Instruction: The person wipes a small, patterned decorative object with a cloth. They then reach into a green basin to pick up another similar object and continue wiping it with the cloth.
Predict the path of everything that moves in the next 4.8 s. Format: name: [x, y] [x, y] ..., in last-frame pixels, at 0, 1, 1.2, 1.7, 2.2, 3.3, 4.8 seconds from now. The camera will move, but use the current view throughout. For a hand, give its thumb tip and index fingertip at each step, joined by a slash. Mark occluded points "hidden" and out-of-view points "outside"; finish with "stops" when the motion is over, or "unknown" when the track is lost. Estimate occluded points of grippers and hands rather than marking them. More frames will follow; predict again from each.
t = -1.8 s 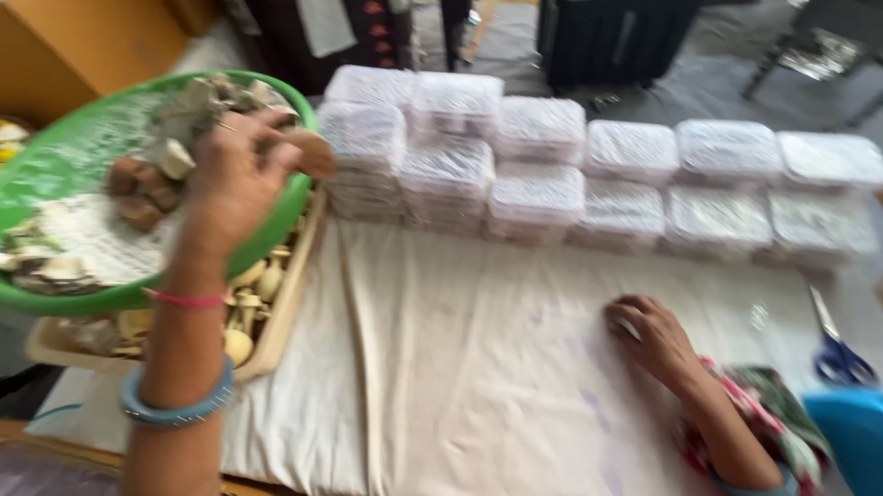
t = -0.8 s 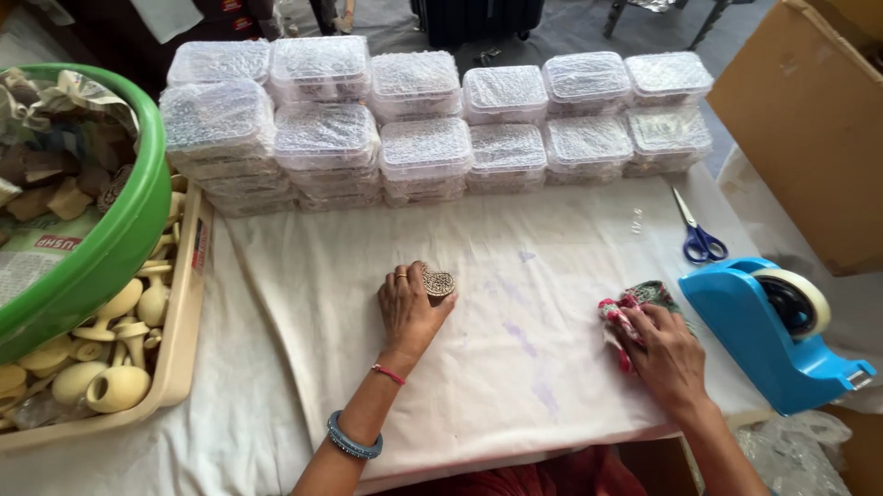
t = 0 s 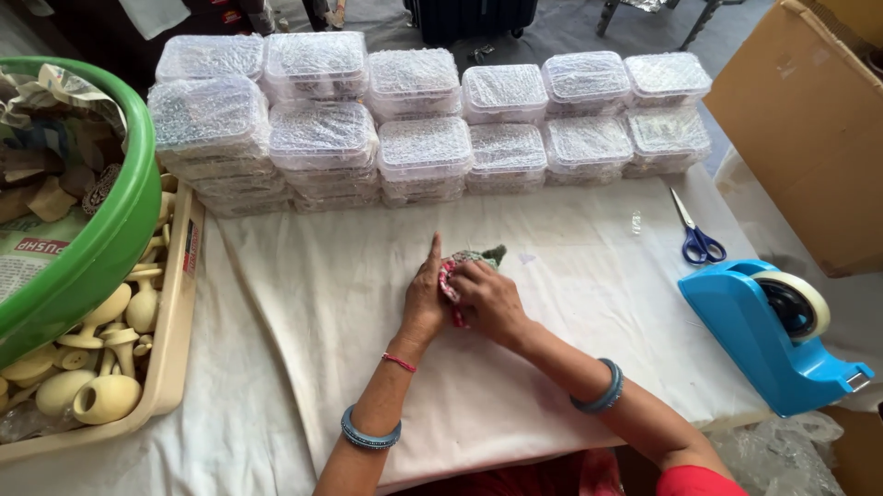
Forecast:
carved wooden paisley stamp block: hidden [450, 279] [456, 276] [459, 270] [472, 283] [468, 277] [473, 291]
red, white and green patterned cloth: [466, 276] [472, 276] [475, 270] [499, 246] [493, 258] [491, 268] [491, 267]
left hand: [460, 289]/[431, 232] [468, 290]/[436, 235] [457, 285]/[433, 234] [481, 294]/[443, 237] [501, 306]/[462, 243] [456, 276]/[452, 243] [469, 284]/[484, 289]
right hand: [458, 292]/[450, 271] [471, 282]/[472, 265] [473, 284]/[472, 262] [501, 245]/[506, 229] [480, 265]/[482, 259] [471, 278]/[471, 266] [486, 261]/[478, 249]

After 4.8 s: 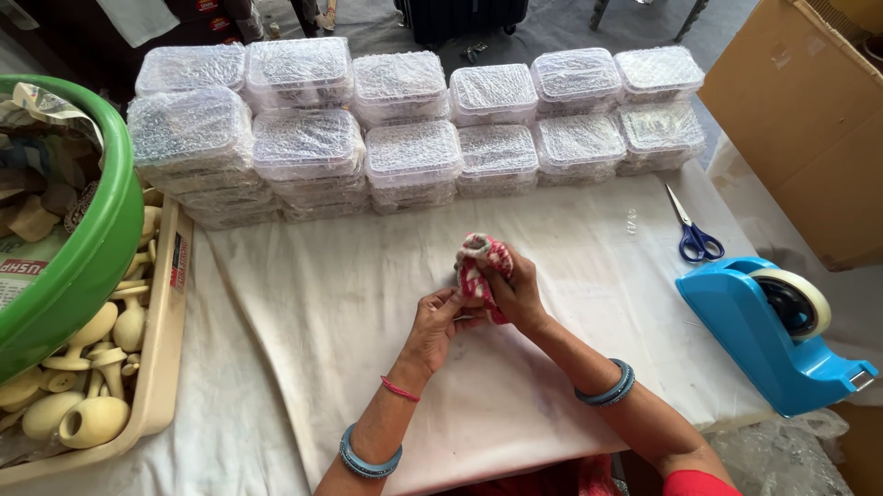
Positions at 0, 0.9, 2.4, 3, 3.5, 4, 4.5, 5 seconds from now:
carved wooden paisley stamp block: [466, 295] [470, 275] [457, 272] [452, 266] [472, 279] [466, 275] [462, 266] [463, 273]
red, white and green patterned cloth: [483, 270] [499, 254] [486, 255] [479, 281] [493, 268] [502, 267] [490, 276] [490, 281]
left hand: [461, 288]/[477, 292] [475, 294]/[458, 256] [471, 293]/[447, 256] [464, 289]/[439, 255] [480, 300]/[466, 266] [481, 297]/[454, 259] [446, 293]/[444, 246] [453, 280]/[455, 255]
right hand: [479, 264]/[470, 252] [491, 247]/[487, 234] [477, 275]/[466, 263] [471, 276]/[465, 266] [489, 263]/[483, 254] [513, 237]/[500, 240] [466, 288]/[465, 263] [463, 302]/[464, 272]

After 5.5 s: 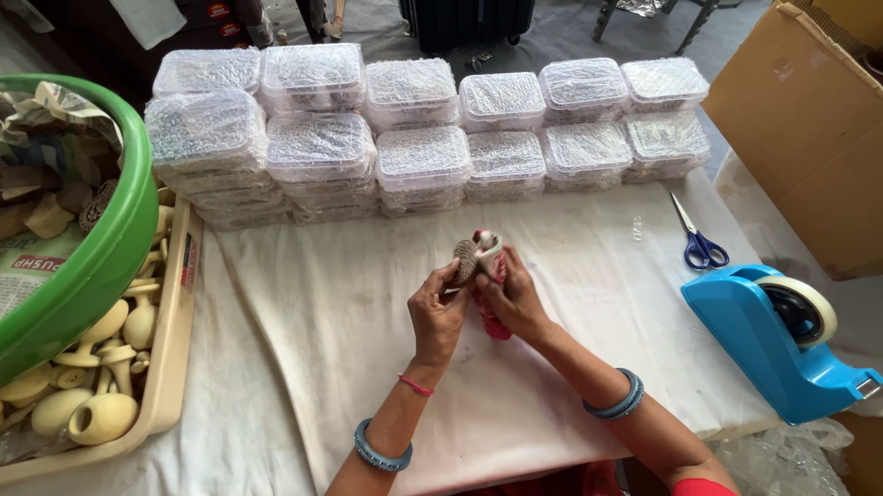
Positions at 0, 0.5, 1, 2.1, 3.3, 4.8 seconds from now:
carved wooden paisley stamp block: [465, 262] [484, 266] [461, 272] [447, 263] [454, 270] [450, 263]
red, white and green patterned cloth: [491, 278] [507, 273] [481, 278] [512, 268] [509, 279] [495, 294]
left hand: [474, 287]/[461, 257] [487, 290]/[470, 246] [461, 278]/[434, 237] [459, 281]/[436, 239] [473, 295]/[432, 237] [460, 275]/[447, 240]
right hand: [480, 274]/[477, 257] [507, 249]/[496, 245] [477, 276]/[466, 257] [518, 246]/[518, 239] [494, 286]/[491, 269] [488, 287]/[484, 268]

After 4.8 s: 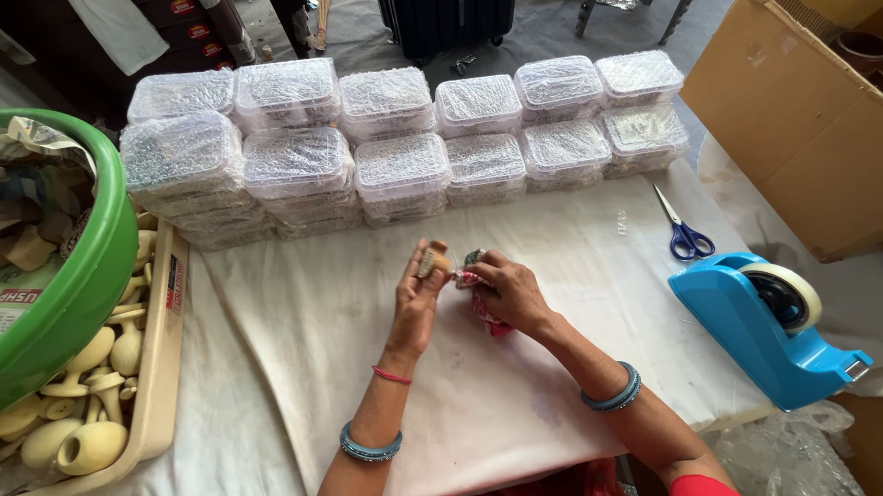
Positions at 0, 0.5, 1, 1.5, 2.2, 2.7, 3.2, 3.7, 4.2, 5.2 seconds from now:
carved wooden paisley stamp block: [435, 263] [458, 275] [433, 263] [458, 283] [441, 270] [456, 274] [455, 257] [466, 256] [449, 269] [452, 256]
red, white and green patterned cloth: [481, 291] [485, 291] [472, 292] [483, 286] [467, 273] [476, 268] [476, 273] [487, 276] [485, 290] [483, 291]
left hand: [445, 275]/[431, 241] [472, 293]/[449, 250] [422, 268]/[443, 252] [471, 284]/[469, 267] [436, 269]/[445, 259] [436, 268]/[459, 261] [447, 274]/[454, 255] [445, 273]/[453, 264] [455, 274]/[445, 244] [446, 271]/[444, 239]
right hand: [474, 284]/[469, 265] [474, 265]/[468, 266] [477, 291]/[459, 265] [479, 279]/[471, 258] [467, 289]/[450, 256] [469, 275]/[464, 241] [467, 296]/[463, 259] [464, 269]/[477, 238] [473, 265]/[474, 263] [460, 279]/[463, 265]

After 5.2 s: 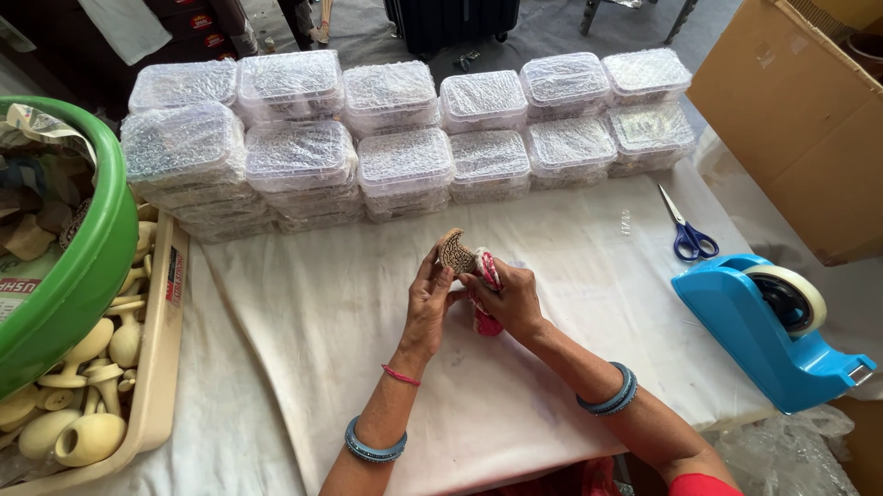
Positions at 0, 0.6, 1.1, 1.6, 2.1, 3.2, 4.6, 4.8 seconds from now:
carved wooden paisley stamp block: [457, 254] [459, 275] [449, 273] [458, 264] [461, 270] [455, 264] [458, 263] [462, 271]
red, white and green patterned cloth: [487, 289] [476, 268] [482, 264] [495, 258] [491, 257] [486, 267] [486, 290] [491, 284]
left hand: [450, 269]/[449, 236] [446, 267]/[454, 257] [435, 265]/[447, 250] [436, 266]/[446, 248] [448, 269]/[457, 249] [442, 265]/[453, 256] [463, 271]/[454, 249] [443, 264]/[466, 259]
right hand: [465, 277]/[468, 263] [470, 266]/[468, 243] [466, 284]/[457, 259] [489, 262]/[487, 244] [486, 265]/[479, 247] [482, 279]/[472, 254] [472, 269]/[472, 237] [477, 265]/[475, 243]

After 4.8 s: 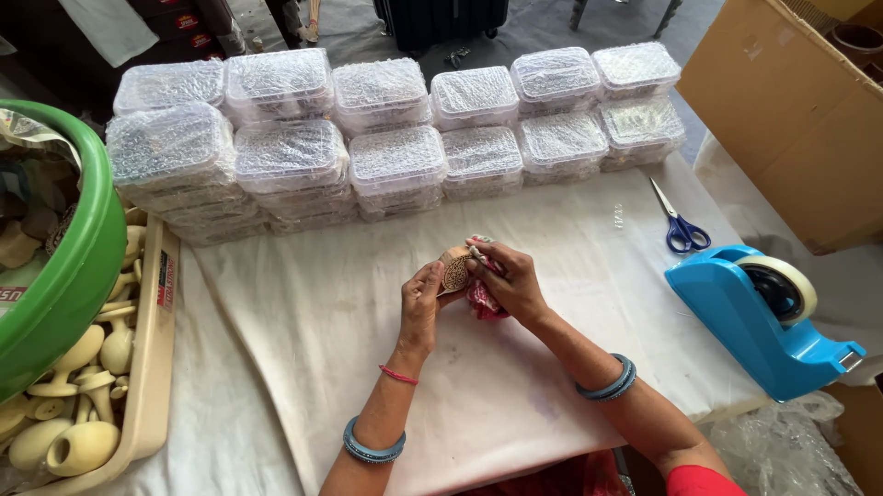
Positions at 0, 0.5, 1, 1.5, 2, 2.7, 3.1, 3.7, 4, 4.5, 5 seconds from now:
carved wooden paisley stamp block: [454, 270] [438, 273] [423, 263] [423, 258] [424, 270] [446, 274] [444, 274] [443, 258] [441, 256] [441, 275] [444, 278]
red, white and green patterned cloth: [483, 282] [466, 253] [470, 249] [465, 258] [475, 256] [470, 273] [469, 268] [481, 281] [477, 285] [485, 262] [476, 259]
left hand: [434, 263]/[457, 258] [428, 262]/[440, 247] [409, 263]/[417, 257] [401, 260]/[418, 254] [406, 260]/[418, 249] [437, 269]/[439, 239] [443, 270]/[443, 242] [447, 272]/[445, 255] [451, 271]/[444, 258] [425, 261]/[446, 255] [464, 283]/[437, 244]
right hand: [469, 264]/[467, 242] [448, 297]/[436, 257] [469, 284]/[451, 275] [465, 300]/[448, 297] [481, 286]/[463, 280] [450, 288]/[460, 271] [444, 300]/[458, 271] [458, 278]/[466, 266] [456, 280]/[464, 277] [473, 259]/[472, 247] [463, 268]/[460, 253]

